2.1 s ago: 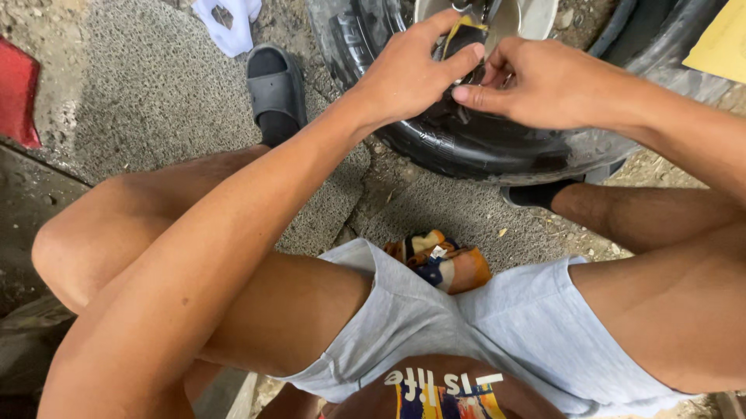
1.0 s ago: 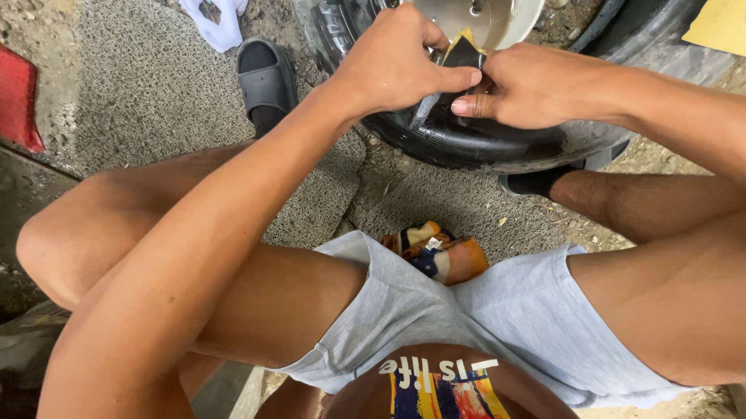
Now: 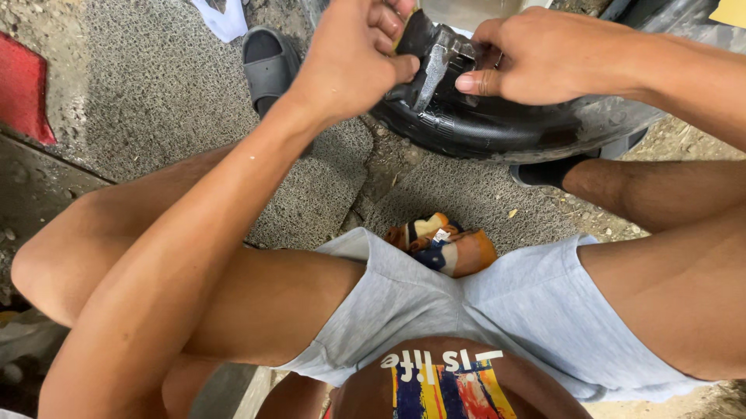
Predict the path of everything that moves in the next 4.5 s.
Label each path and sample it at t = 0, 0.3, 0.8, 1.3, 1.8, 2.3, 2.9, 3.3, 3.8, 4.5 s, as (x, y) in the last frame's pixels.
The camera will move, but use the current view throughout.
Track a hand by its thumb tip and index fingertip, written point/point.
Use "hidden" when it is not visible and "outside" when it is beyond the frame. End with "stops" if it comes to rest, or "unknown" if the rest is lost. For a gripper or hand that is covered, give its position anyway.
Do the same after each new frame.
small black and yellow sandpaper piece: (415, 35) (427, 29) (428, 35) (430, 23) (433, 23) (439, 12) (433, 24) (450, 34) (437, 44) (437, 35)
left hand: (421, 61)/(409, 14) (432, 49)/(437, 10) (450, 48)/(446, 21) (451, 26)/outside (449, 29)/(464, 21) (449, 12)/(459, 20) (445, 34)/(445, 17) (443, 6)/(427, 21) (445, 45)/(453, 29) (448, 30)/(453, 22)
right hand: (461, 88)/(485, 54) (462, 89)/(491, 60) (462, 90)/(495, 64) (461, 82)/(495, 62) (456, 89)/(488, 63) (458, 80)/(490, 55) (463, 88)/(495, 56) (464, 89)/(497, 59) (465, 92)/(495, 57) (461, 86)/(501, 58)

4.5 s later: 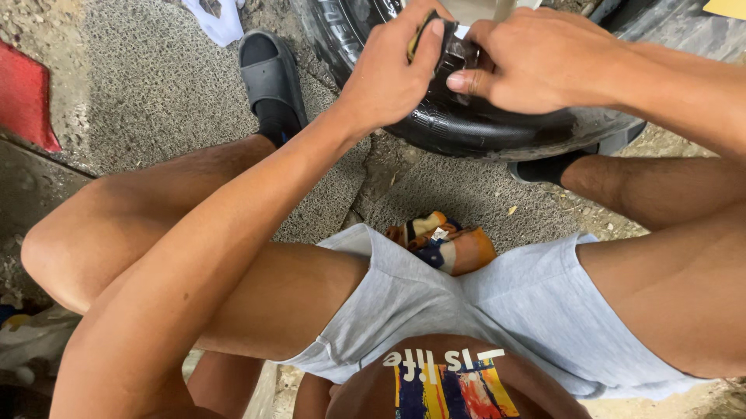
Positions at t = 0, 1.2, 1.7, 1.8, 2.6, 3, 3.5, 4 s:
shiny metal two-armed bracket: (452, 63) (450, 67) (440, 71) (437, 73) (439, 88) (428, 88) (426, 80) (416, 79)
small black and yellow sandpaper piece: (429, 35) (414, 65) (417, 115) (416, 124) (415, 127) (398, 127) (374, 61) (363, 61)
left hand: (440, 30)/(446, 22) (431, 62)/(431, 52) (435, 115)/(425, 142) (435, 123)/(423, 132) (445, 129)/(420, 109) (425, 127)/(386, 100) (383, 51)/(382, 42) (382, 56)/(378, 38)
right hand: (455, 85)/(496, 55) (447, 106)/(460, 58) (434, 154)/(458, 117) (427, 156)/(449, 121) (450, 51)/(442, 7) (450, 56)/(441, 29) (456, 85)/(475, 59) (436, 38)/(446, 49)

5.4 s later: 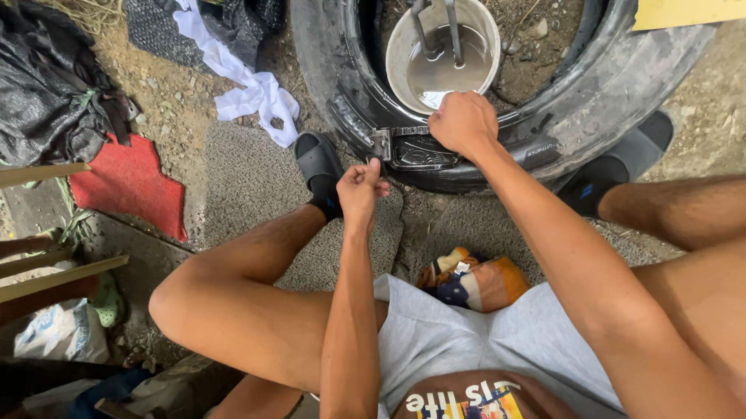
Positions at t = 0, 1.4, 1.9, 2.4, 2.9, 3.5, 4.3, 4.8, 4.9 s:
left hand: (376, 160)/(376, 167) (396, 187)/(397, 158) (393, 193)/(399, 153) (401, 162)/(385, 174) (400, 163)/(402, 172) (401, 163)/(403, 171) (401, 162)/(405, 167) (400, 166)/(407, 174) (396, 173)/(400, 173)

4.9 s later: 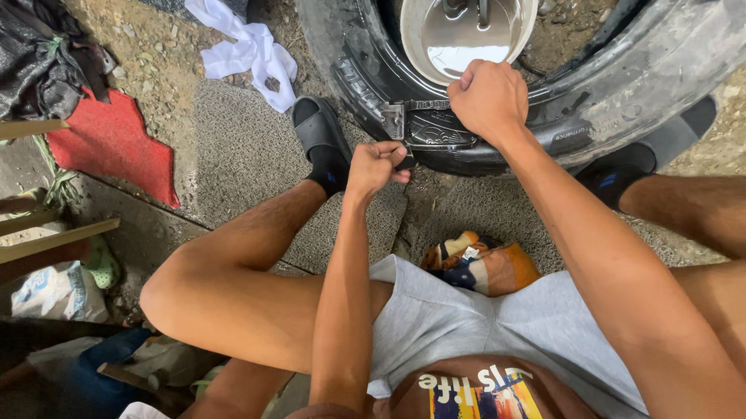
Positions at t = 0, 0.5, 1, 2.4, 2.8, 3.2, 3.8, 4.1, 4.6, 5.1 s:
shiny metal two-armed bracket: (427, 120) (429, 123) (431, 122) (434, 117) (432, 115) (432, 113) (433, 115) (442, 109) (433, 113) (433, 112)
small black and yellow sandpaper piece: (404, 161) (407, 159) (418, 149) (407, 146) (383, 130) (380, 112) (382, 108) hidden hidden hidden
left hand: (405, 146)/(408, 145) (409, 160)/(408, 155) (415, 149)/(406, 155) (412, 138)/(418, 149) (394, 127)/(389, 143) (395, 105)/(374, 93) (398, 115)/(378, 85) (417, 76)/(410, 62) (398, 68)/(375, 32) (408, 108)/(420, 62)
right hand: (457, 83)/(467, 88) (458, 88)/(469, 96) (461, 86)/(472, 94) (461, 76)/(471, 82) (459, 77)/(471, 84) (461, 76)/(471, 83) (463, 76)/(472, 82) (459, 76)/(470, 83) (449, 90)/(458, 87) (439, 98)/(449, 100)

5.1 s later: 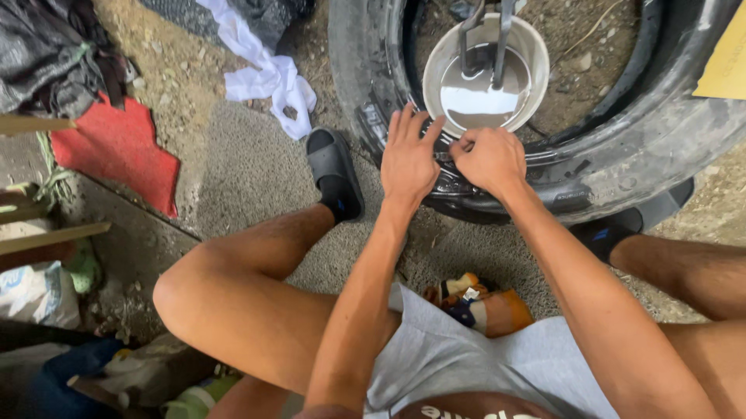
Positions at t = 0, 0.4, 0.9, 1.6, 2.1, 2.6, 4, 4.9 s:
shiny metal two-armed bracket: (445, 161) (452, 163) (440, 164) (447, 167) (453, 167) (447, 161) (442, 154) (432, 142)
left hand: (424, 155)/(439, 116) (443, 149)/(440, 125) (388, 121)/(405, 94) (412, 119)/(374, 104) (443, 137)/(403, 99) (408, 106)/(369, 95) (423, 78)/(379, 56) (345, 133)/(347, 99)
right hand: (453, 149)/(461, 151) (461, 143)/(468, 148) (462, 138)/(468, 140) (463, 138)/(470, 141) (462, 138)/(472, 141) (466, 138)/(471, 140) (462, 135)/(468, 135) (461, 128)/(465, 130)

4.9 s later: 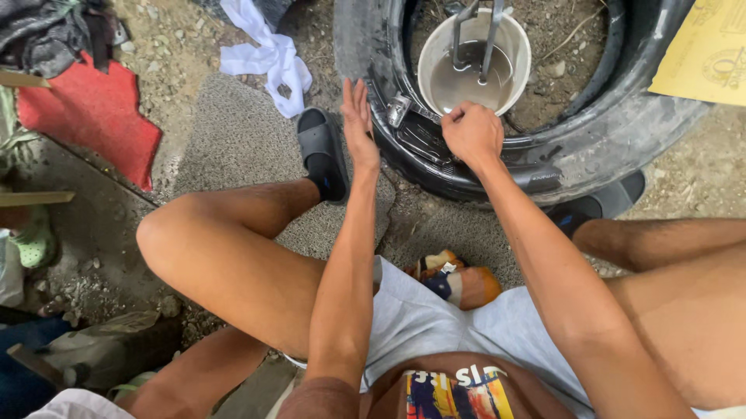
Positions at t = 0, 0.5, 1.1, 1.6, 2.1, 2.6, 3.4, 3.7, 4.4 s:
small black and yellow sandpaper piece: hidden (379, 130) (406, 94) (448, 80) (490, 67) (502, 65) hidden hidden hidden
left hand: (342, 106)/(346, 78) (310, 100)/(366, 52) (321, 92)/(374, 50) (341, 71)/(395, 38) (457, 36)/(469, 30) (482, 91)/(485, 89) (460, 130)/(457, 117) (489, 112)/(472, 98) (416, 108)/(419, 106)
right hand: (449, 117)/(452, 121) (427, 103)/(427, 94) (406, 97)/(408, 87) (463, 116)/(462, 104) (469, 58)/(472, 65) (499, 79)/(495, 74) (475, 133)/(481, 130) (480, 115)/(484, 111) (506, 85)/(500, 96)

